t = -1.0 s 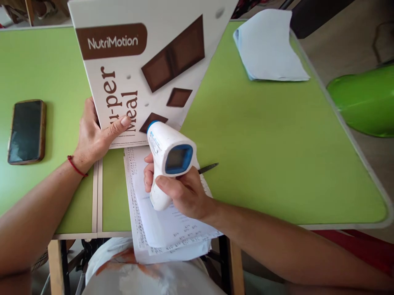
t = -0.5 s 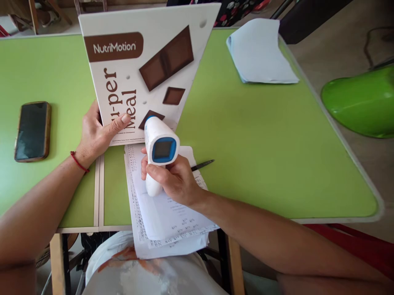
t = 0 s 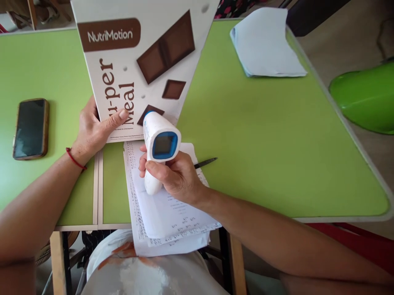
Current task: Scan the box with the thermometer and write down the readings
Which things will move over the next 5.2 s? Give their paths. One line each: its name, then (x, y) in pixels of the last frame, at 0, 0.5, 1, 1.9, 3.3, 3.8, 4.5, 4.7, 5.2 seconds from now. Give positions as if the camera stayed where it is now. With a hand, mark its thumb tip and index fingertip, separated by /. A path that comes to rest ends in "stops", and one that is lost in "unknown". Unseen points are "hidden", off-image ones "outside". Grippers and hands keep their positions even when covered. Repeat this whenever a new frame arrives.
white NutriMotion Super Meal box: (142, 69) (141, 65) (143, 70) (136, 68) (144, 79) stops
white and blue infrared thermometer: (158, 146) (156, 146) (237, 82) (210, 125) stops
black pen: (202, 164) (202, 164) (202, 164) (202, 164) (245, 134) (192, 148) (193, 160) stops
left hand: (132, 113)/(119, 105) (133, 115)/(120, 104) (133, 119)/(120, 101) (128, 118)/(107, 87) (159, 191)/(173, 184) (164, 207)/(167, 195) (161, 211)/(168, 176) (164, 217)/(168, 177) (163, 215)/(169, 178)
right hand: (139, 163)/(149, 162) (139, 166)/(146, 162) (208, 120)/(216, 102) (203, 158)/(198, 160) (166, 141)/(173, 143) (152, 151)/(155, 153) (147, 159)/(153, 165) stops

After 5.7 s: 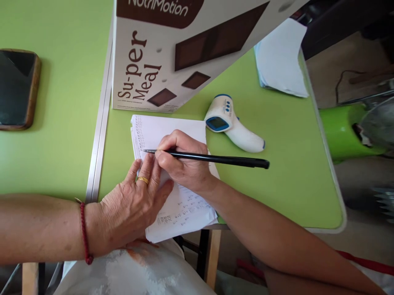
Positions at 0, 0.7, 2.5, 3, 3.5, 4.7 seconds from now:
white NutriMotion Super Meal box: (180, 47) (180, 47) (180, 47) (179, 10) (188, 59) (187, 64)
white and blue infrared thermometer: (233, 125) (233, 125) (233, 125) (226, 113) hidden hidden
black pen: (207, 158) (208, 158) (190, 157) stops
left hand: (160, 227)/(172, 176) (157, 227)/(171, 175) (105, 196)/(108, 168) (148, 89)/(132, 47) (159, 116)/(136, 85) (155, 137)/(135, 94)
right hand: (156, 151)/(164, 159) (158, 150)/(166, 159) (234, 138)/(226, 126) (222, 128)/(223, 121) unknown

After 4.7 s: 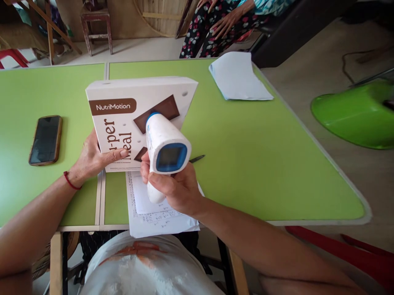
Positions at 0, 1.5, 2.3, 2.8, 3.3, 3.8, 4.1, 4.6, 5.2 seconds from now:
white NutriMotion Super Meal box: (137, 123) (136, 84) (143, 86) stops
white and blue infrared thermometer: (164, 154) (190, 128) stops
black pen: (195, 160) (195, 160) (179, 162) hidden (139, 148) (137, 151) (133, 153) (137, 154) (141, 154)
left hand: (134, 157)/(122, 133) (127, 122)/(116, 98) (131, 220)/(147, 189) (145, 202)/(152, 179) (147, 203)/(148, 182) (147, 207)/(146, 173) stops
right hand: (143, 176)/(145, 169) (187, 139)/(188, 124) (201, 152)/(199, 160) (190, 142)/(191, 140) (148, 151)/(150, 151) (146, 152)/(151, 157) stops

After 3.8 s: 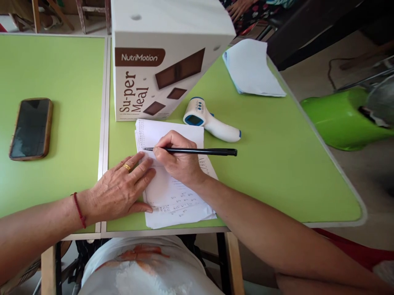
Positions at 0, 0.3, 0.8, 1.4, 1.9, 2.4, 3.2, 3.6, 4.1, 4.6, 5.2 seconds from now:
black pen: (191, 151) (184, 153) (186, 154) (190, 154) (193, 153) (192, 154) (192, 154) (198, 153) (195, 153) (195, 152) (197, 157)
left hand: (153, 209)/(151, 171) (154, 208)/(152, 172) (156, 208)/(153, 172) (157, 209)/(152, 173) (156, 209)/(152, 172) (157, 208)/(152, 172) (157, 208)/(152, 172) (156, 207)/(152, 172) (156, 208)/(152, 173) (156, 209)/(153, 173) (161, 220)/(152, 175)
right hand: (156, 147)/(161, 153) (155, 148)/(160, 154) (153, 149)/(160, 154) (154, 149)/(160, 154) (156, 148)/(162, 153) (156, 148)/(161, 155) (156, 147)/(162, 153) (159, 147)/(165, 153) (158, 147)/(164, 152) (158, 147)/(164, 153) (168, 154)/(168, 141)

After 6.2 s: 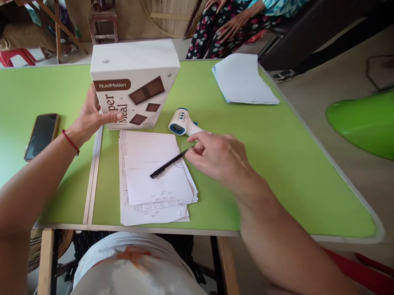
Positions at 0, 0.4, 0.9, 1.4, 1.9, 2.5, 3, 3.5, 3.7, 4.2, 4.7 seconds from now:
white NutriMotion Super Meal box: (131, 81) (131, 75) (130, 131) (129, 135) (130, 134) (130, 135) (129, 135) (130, 132) (128, 128) (121, 110) (132, 78)
white and blue infrared thermometer: (187, 125) (186, 125) hidden (140, 206) (136, 199) (134, 200) (137, 200) (142, 197) (144, 195) (141, 177) (171, 124)
right hand: (191, 148)/(184, 143) (188, 136)/(191, 122) (222, 231)/(199, 184) (127, 221)/(135, 217) (118, 211)/(129, 215) (115, 210)/(128, 213) (117, 210)/(127, 206) (122, 207)/(132, 207) (127, 209)/(133, 211) (137, 202)/(139, 187) (176, 134)/(169, 118)

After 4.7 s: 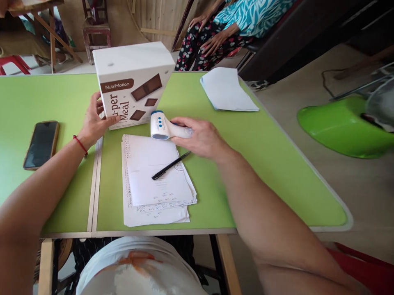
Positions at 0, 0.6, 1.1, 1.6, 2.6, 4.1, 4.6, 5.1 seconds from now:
white NutriMotion Super Meal box: (132, 85) (135, 91) (139, 97) stops
white and blue infrared thermometer: (169, 128) (188, 131) (175, 129) (178, 133) stops
black pen: (171, 166) (171, 166) (171, 166) (174, 165) (164, 164) (162, 168) stops
left hand: (123, 121)/(108, 96) (122, 125)/(116, 110) (122, 135)/(119, 118) (131, 245)/(163, 192) (150, 248)/(165, 200) (144, 242)/(163, 198) stops
right hand: (173, 138)/(167, 123) (191, 140)/(185, 127) (180, 136)/(175, 128) (192, 152)/(184, 157) (138, 165)/(142, 165) (138, 164)/(142, 170) stops

